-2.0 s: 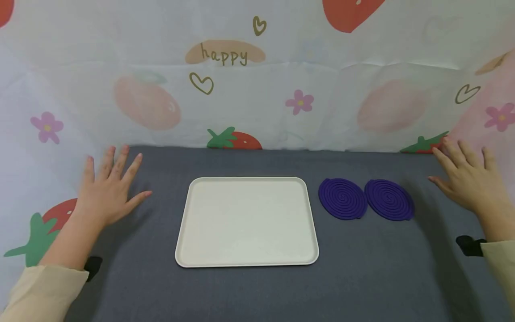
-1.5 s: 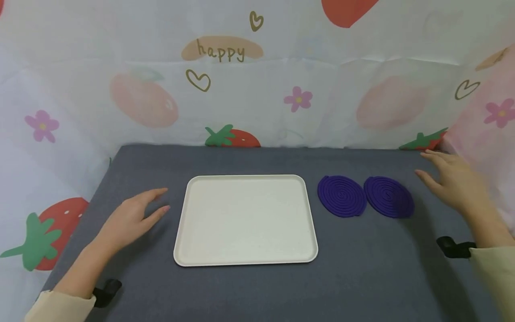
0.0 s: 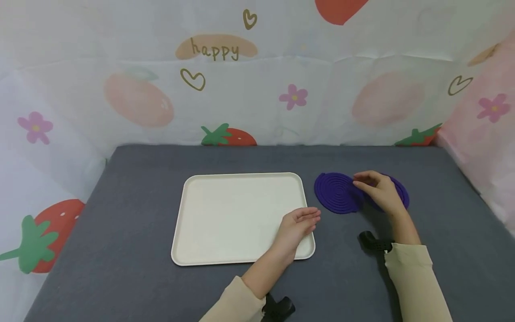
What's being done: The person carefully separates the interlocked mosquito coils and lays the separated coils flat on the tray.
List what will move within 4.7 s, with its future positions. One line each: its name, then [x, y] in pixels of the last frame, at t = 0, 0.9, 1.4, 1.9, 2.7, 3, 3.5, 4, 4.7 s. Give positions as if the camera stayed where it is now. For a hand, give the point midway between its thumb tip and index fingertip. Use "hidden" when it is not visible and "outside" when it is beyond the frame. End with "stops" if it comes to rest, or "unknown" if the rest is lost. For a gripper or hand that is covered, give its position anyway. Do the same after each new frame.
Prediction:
purple spiral mosquito coil: [338, 193] [340, 192] [342, 187] [339, 185] [313, 184] [295, 185] [267, 190] [260, 196] [263, 197]
purple spiral mosquito coil: [339, 193] [340, 192] [342, 187] [339, 185] [313, 184] [295, 185] [267, 190] [260, 196] [263, 197]
left hand: [310, 210] [319, 204] [322, 204] [323, 196] [302, 187] [283, 187] [255, 188] [247, 191] [253, 197]
right hand: [344, 178] [338, 174] [341, 171] [339, 168] [317, 171] [303, 177] [279, 185] [266, 191] [266, 193]

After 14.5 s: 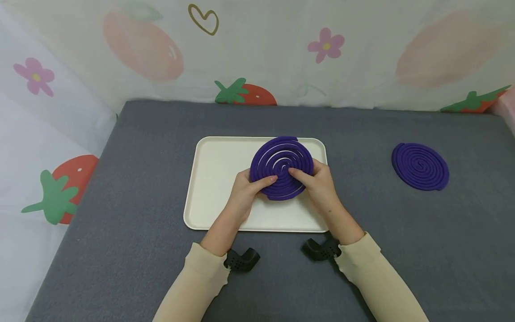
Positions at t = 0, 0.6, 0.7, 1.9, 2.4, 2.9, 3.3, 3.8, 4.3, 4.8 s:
purple spiral mosquito coil: [282, 168] [284, 167] [285, 166] [282, 170] [275, 169] [272, 167] [275, 165] [283, 162] [292, 164] [291, 168]
left hand: [269, 171] [270, 168] [270, 169] [271, 170] [266, 167] [261, 165] [254, 159] [256, 167] [267, 170] [271, 176]
right hand: [285, 166] [286, 164] [287, 164] [283, 164] [281, 166] [282, 167] [286, 161] [294, 158] [303, 154] [298, 155]

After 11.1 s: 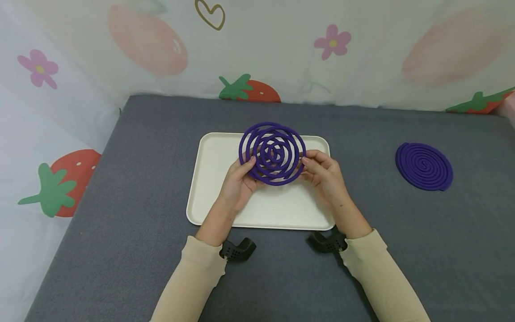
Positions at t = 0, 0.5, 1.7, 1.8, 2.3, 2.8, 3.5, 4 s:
purple spiral mosquito coil: [278, 157] [278, 157] [282, 158] [283, 158] [287, 159] [291, 160] [292, 155] [296, 153]

